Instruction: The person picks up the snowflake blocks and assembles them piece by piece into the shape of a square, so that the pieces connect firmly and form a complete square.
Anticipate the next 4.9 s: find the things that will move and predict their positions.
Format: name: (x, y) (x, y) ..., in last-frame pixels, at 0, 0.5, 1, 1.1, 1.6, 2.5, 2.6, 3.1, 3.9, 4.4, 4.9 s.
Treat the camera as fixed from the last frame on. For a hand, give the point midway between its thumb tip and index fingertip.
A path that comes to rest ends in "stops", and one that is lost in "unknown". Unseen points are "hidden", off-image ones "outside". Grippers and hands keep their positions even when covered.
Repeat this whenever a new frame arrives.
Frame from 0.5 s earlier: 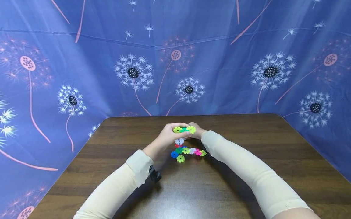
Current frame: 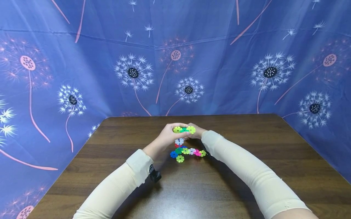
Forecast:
multicolored snowflake block assembly: (181, 142) (179, 142) (178, 142) (179, 142) (180, 141) (182, 143) (182, 143) (180, 141) (178, 143) (176, 139) (175, 132)
light blue snowflake block: hidden hidden (191, 134) (193, 131) (198, 129) (198, 131) (199, 132) (196, 130) (194, 131) (193, 126) (192, 118)
left hand: (193, 131) (192, 131) (191, 131) (191, 131) (193, 131) (195, 133) (195, 134) (196, 131) (197, 132) (196, 126) (195, 119)

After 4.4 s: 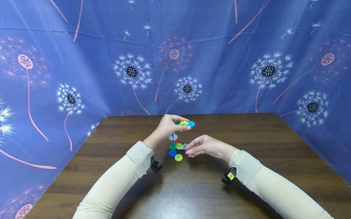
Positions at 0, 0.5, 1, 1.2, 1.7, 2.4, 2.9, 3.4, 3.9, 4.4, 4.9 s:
multicolored snowflake block assembly: (174, 137) (173, 131) (173, 130) (173, 131) (171, 131) (171, 133) (172, 135) (173, 137) (175, 136) (185, 145) (187, 146)
light blue snowflake block: (191, 124) (190, 117) (189, 116) (189, 117) (188, 116) (189, 120) (189, 122) (191, 123) (192, 123) (192, 125) (187, 125)
lime green snowflake block: (178, 158) (177, 157) (179, 158) (179, 159) (185, 138) (198, 120) (196, 121) (197, 123) (198, 121) (196, 120) (189, 118)
left hand: (194, 125) (193, 118) (191, 117) (192, 117) (190, 118) (191, 120) (192, 123) (194, 124) (195, 124) (198, 126) (192, 125)
right hand: (191, 151) (181, 159) (183, 160) (184, 160) (190, 139) (202, 120) (200, 121) (200, 122) (200, 120) (199, 117) (197, 114)

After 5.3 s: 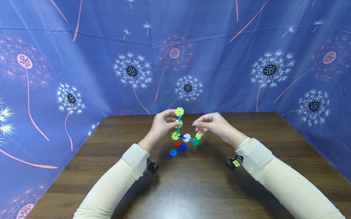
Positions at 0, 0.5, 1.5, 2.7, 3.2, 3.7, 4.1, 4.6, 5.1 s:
multicolored snowflake block assembly: (186, 137) (186, 132) (190, 129) (191, 132) (192, 136) (193, 138) (189, 142) (184, 142) (186, 138)
lime green snowflake block: (179, 111) (173, 109) (174, 107) (177, 110) (181, 114) (183, 115) stops
dark blue snowflake block: (183, 147) (183, 147) (183, 147) (192, 121) (190, 114) (191, 115) (191, 116) stops
left hand: (183, 118) (179, 116) (181, 113) (184, 118) (187, 120) (188, 121) stops
right hand: (197, 126) (188, 147) (186, 149) (196, 122) (195, 114) (195, 114) (195, 115) (197, 116) (198, 117)

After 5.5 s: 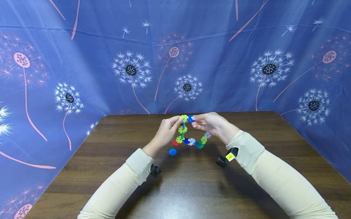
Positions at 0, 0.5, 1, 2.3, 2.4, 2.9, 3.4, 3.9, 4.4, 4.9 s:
multicolored snowflake block assembly: (191, 141) (193, 141) (195, 140) (189, 131) (189, 131) (189, 131) (189, 132) (184, 132) (190, 136) (191, 138)
lime green snowflake block: (184, 119) (183, 119) (182, 120) (173, 113) (172, 112) (172, 112) (173, 113) (173, 114) (175, 115) (176, 117)
dark blue snowflake block: (190, 119) (190, 120) (189, 120) (180, 112) (179, 111) (180, 110) (180, 111) (180, 112) (183, 114) (183, 116)
blue snowflake block: (173, 152) (173, 152) (173, 152) (173, 152) (173, 152) (172, 153) (177, 156) (187, 132) (192, 115) (190, 116)
left hand: (184, 124) (184, 124) (193, 119) (185, 111) (184, 110) (184, 109) (185, 111) (184, 112) (187, 114) (189, 116)
right hand: (196, 118) (195, 119) (194, 119) (176, 149) (175, 151) (175, 155) (180, 155) (190, 131) (197, 114) (195, 116)

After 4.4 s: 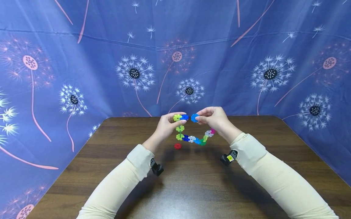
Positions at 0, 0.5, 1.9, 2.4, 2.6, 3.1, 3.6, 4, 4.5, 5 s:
multicolored snowflake block assembly: (192, 139) (193, 141) (191, 134) (193, 132) (193, 131) (193, 132) (192, 133) (191, 134) (188, 135) (189, 140)
blue snowflake block: (195, 118) (193, 120) (188, 113) (189, 110) (189, 109) (189, 110) (189, 111) (188, 112) (187, 114) (187, 119)
red snowflake block: (178, 146) (178, 146) (178, 146) (178, 146) (178, 146) (177, 147) (180, 153) (181, 158) (188, 141) (194, 127)
left hand: (189, 117) (192, 119) (190, 113) (191, 111) (191, 110) (191, 111) (191, 111) (190, 112) (189, 115) (189, 119)
right hand: (199, 117) (197, 119) (184, 147) (178, 146) (178, 147) (180, 150) (182, 154) (183, 158) (191, 140) (198, 125)

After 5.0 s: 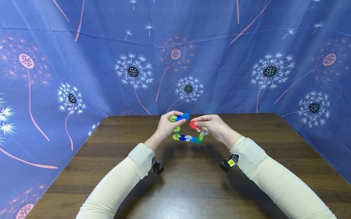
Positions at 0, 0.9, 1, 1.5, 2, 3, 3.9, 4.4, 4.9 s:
red snowflake block: (194, 125) (195, 120) (195, 120) (195, 123) (190, 119) (190, 118) (194, 120) stops
left hand: (188, 117) (192, 121) (192, 121) (192, 123) (188, 120) (187, 119) (191, 121) stops
right hand: (197, 123) (197, 118) (197, 118) (197, 121) (213, 115) (214, 120) (206, 119) stops

